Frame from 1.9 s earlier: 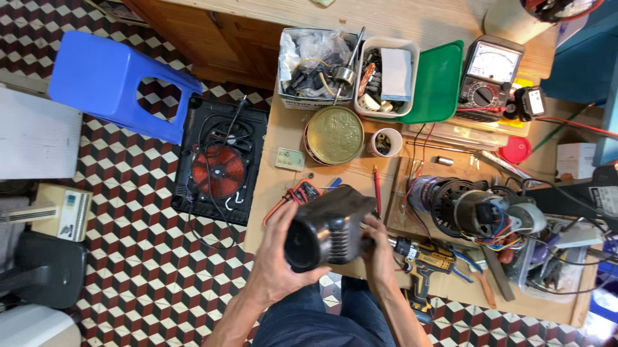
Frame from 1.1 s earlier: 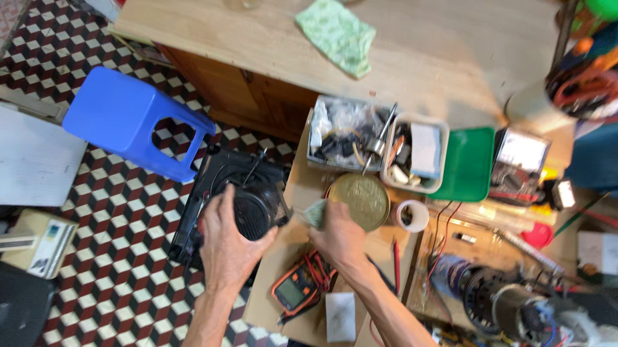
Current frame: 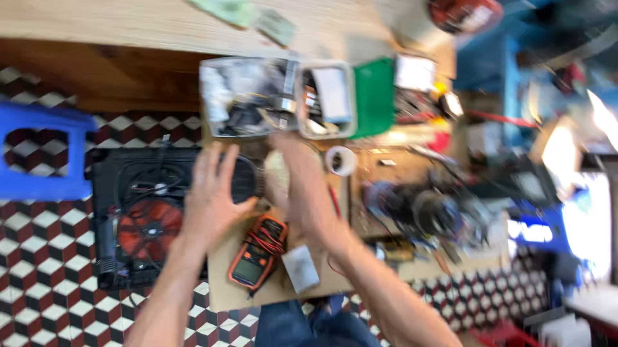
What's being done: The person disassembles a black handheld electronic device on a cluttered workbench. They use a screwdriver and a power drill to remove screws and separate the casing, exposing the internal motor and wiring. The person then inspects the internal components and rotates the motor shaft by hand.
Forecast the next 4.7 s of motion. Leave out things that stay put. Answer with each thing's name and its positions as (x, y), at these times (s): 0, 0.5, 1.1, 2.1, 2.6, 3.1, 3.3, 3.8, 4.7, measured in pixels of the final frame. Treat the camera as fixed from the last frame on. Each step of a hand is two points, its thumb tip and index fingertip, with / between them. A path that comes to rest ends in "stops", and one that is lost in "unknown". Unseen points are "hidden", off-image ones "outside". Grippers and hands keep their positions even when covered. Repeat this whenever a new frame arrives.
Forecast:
black plastic vented motor cover: (243, 177) (208, 159) stops
fan body with exposed motor and black stand: (444, 212) (444, 212) (443, 200) (426, 192) (414, 185) (381, 173) stops
left hand: (256, 204)/(234, 145) (371, 209)/(358, 187) (435, 213)/(427, 189) (442, 212)/(432, 190) (441, 212)/(432, 190) (423, 218)/(417, 193) (395, 240)/(385, 227) (404, 259)/(391, 248) (415, 261)/(396, 245)
right hand: (275, 173)/(283, 142) (436, 282)/(449, 263) (450, 268)/(456, 246) (441, 280)/(448, 261) (443, 289)/(449, 271) (458, 287)/(460, 265) (470, 281)/(467, 259) (468, 296)/(461, 273) (467, 300)/(461, 278)

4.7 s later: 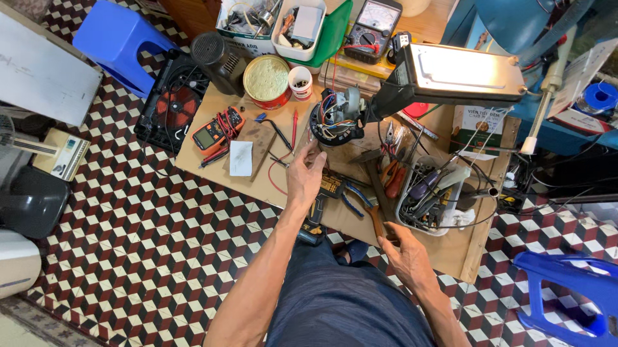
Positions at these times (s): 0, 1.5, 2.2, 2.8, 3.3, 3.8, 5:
fan body with exposed motor and black stand: (345, 111) (345, 111) (345, 111) (340, 138) (342, 139) (398, 132) (419, 160)
left hand: (323, 154)/(316, 141) (318, 168)/(308, 154) (280, 176)/(286, 172) (288, 143)/(288, 139) (283, 134)/(286, 129) (308, 74)/(311, 69) (376, 126)/(379, 118)
right hand: (382, 240)/(389, 224) (370, 241)/(374, 222) (346, 228)/(352, 216) (342, 115)/(354, 105) (349, 114)/(359, 111) (417, 144)/(412, 142) (432, 178)/(422, 182)

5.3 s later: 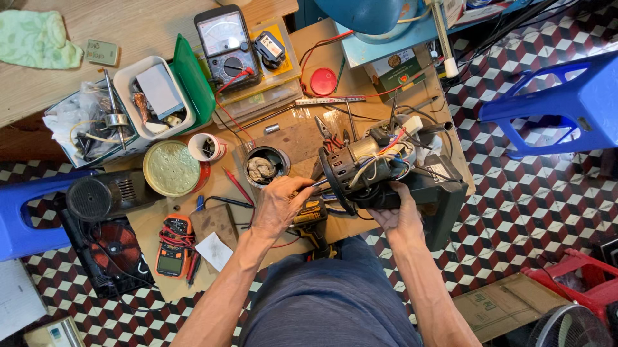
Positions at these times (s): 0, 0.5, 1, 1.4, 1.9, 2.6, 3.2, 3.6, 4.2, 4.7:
fan body with exposed motor and black stand: (369, 166) (364, 167) (364, 165) (361, 166) (357, 166) (355, 172) (366, 184) (381, 206) (409, 226) (411, 234)
left hand: (312, 190)/(311, 183) (308, 190)/(309, 186) (309, 189)/(308, 185) (306, 187)/(302, 182) (303, 187)/(300, 178) (306, 193)/(304, 186) (312, 205)/(314, 200) (326, 217)/(332, 208) (352, 226)/(357, 215) (355, 231)/(357, 218)
right hand: (395, 184)/(388, 185) (391, 182)/(383, 184) (388, 185)/(379, 187) (385, 186)/(376, 186) (383, 185)/(374, 187) (386, 188)/(377, 187) (398, 197)/(386, 194) (419, 213)/(409, 207) (444, 225)/(427, 215) (448, 225)/(429, 215)

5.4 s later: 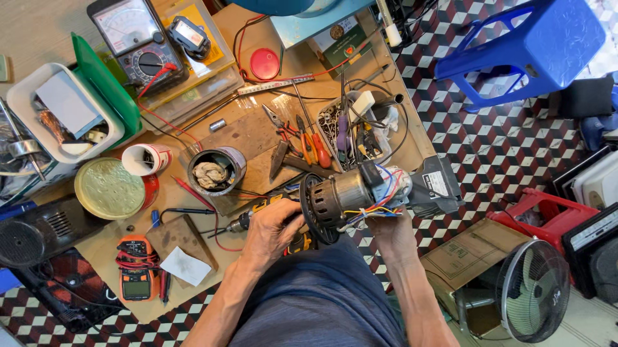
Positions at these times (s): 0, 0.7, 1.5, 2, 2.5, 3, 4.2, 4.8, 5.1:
fan body with exposed motor and black stand: (359, 194) (342, 189) (323, 197) (317, 214) (318, 218) (313, 215) (312, 188) (357, 168) (367, 169)
left hand: (306, 219)/(309, 207) (296, 209)/(302, 201) (295, 204)/(292, 195) (298, 206)/(293, 187) (292, 199)/(292, 186) (287, 199)/(289, 192) (285, 202)/(295, 196) (307, 200)/(300, 196) (307, 202)/(304, 199)
right hand: (398, 200)/(384, 195) (386, 195)/(389, 182) (366, 199)/(372, 186) (367, 214)/(365, 214) (360, 209)/(357, 208) (356, 202)/(356, 187) (348, 170)/(357, 164) (401, 175)/(386, 172) (397, 179)/(381, 175)

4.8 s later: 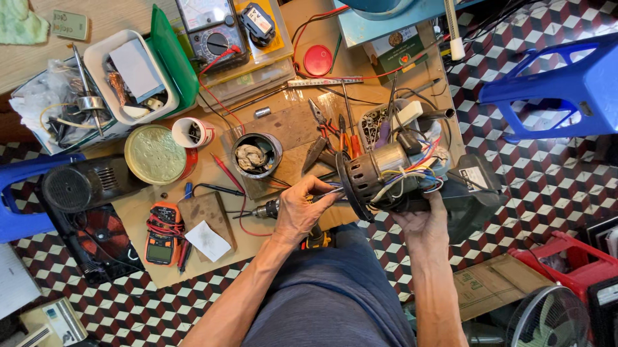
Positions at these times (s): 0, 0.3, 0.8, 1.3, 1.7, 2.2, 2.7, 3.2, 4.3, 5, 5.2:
fan body with exposed motor and black stand: (390, 173) (400, 176) (401, 174) (397, 177) (404, 178) (386, 135) (392, 87) (398, 95) (390, 110) (393, 115) (390, 116)
left hand: (337, 194)/(330, 190) (338, 195)/(335, 192) (336, 190)/(336, 198) (339, 198)/(330, 193) (337, 192)/(333, 198) (308, 156)/(308, 148) (316, 107)/(309, 101) (322, 115)/(316, 107) (322, 129)/(317, 127) (321, 123)/(319, 135) (323, 127)/(321, 132)
right hand: (432, 190)/(417, 184) (428, 192)/(411, 186) (424, 192)/(405, 185) (419, 191)/(401, 184) (424, 188)/(401, 179) (411, 166)/(401, 160) (418, 123)/(407, 120) (427, 125)/(415, 120) (421, 138)/(411, 135) (414, 146)/(407, 143) (415, 147)/(407, 145)

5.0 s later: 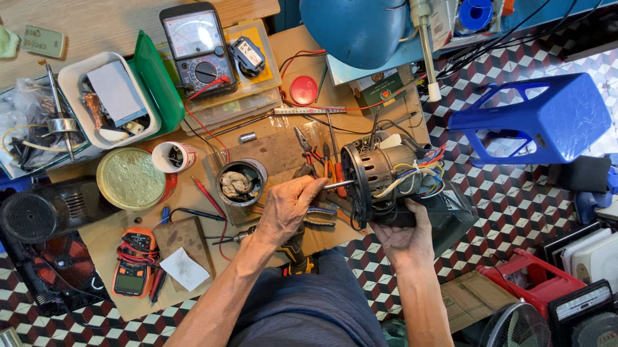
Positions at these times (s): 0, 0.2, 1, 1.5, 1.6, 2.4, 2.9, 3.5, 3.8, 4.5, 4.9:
fan body with exposed motor and black stand: (392, 174) (390, 175) (372, 203) (369, 208) (365, 206) (355, 204) (351, 211) (353, 219) (346, 214) stops
left hand: (322, 184)/(318, 194) (325, 189)/(321, 192) (332, 232)/(334, 226) (333, 230)/(328, 244) (332, 231)/(330, 239) (327, 233)/(324, 231) (324, 229)/(326, 223) (331, 232)/(333, 223) (327, 230)/(329, 225) (329, 232)/(328, 224) (332, 234)/(332, 226)
right hand: (411, 203)/(402, 197) (411, 204)/(401, 198) (408, 205)/(406, 208) (408, 206)/(414, 205) (405, 203)/(413, 199) (393, 196)/(407, 192) (396, 220)/(422, 207) (401, 227)/(421, 210) (394, 223)/(407, 210) (394, 222)/(415, 207) (398, 222)/(417, 207)

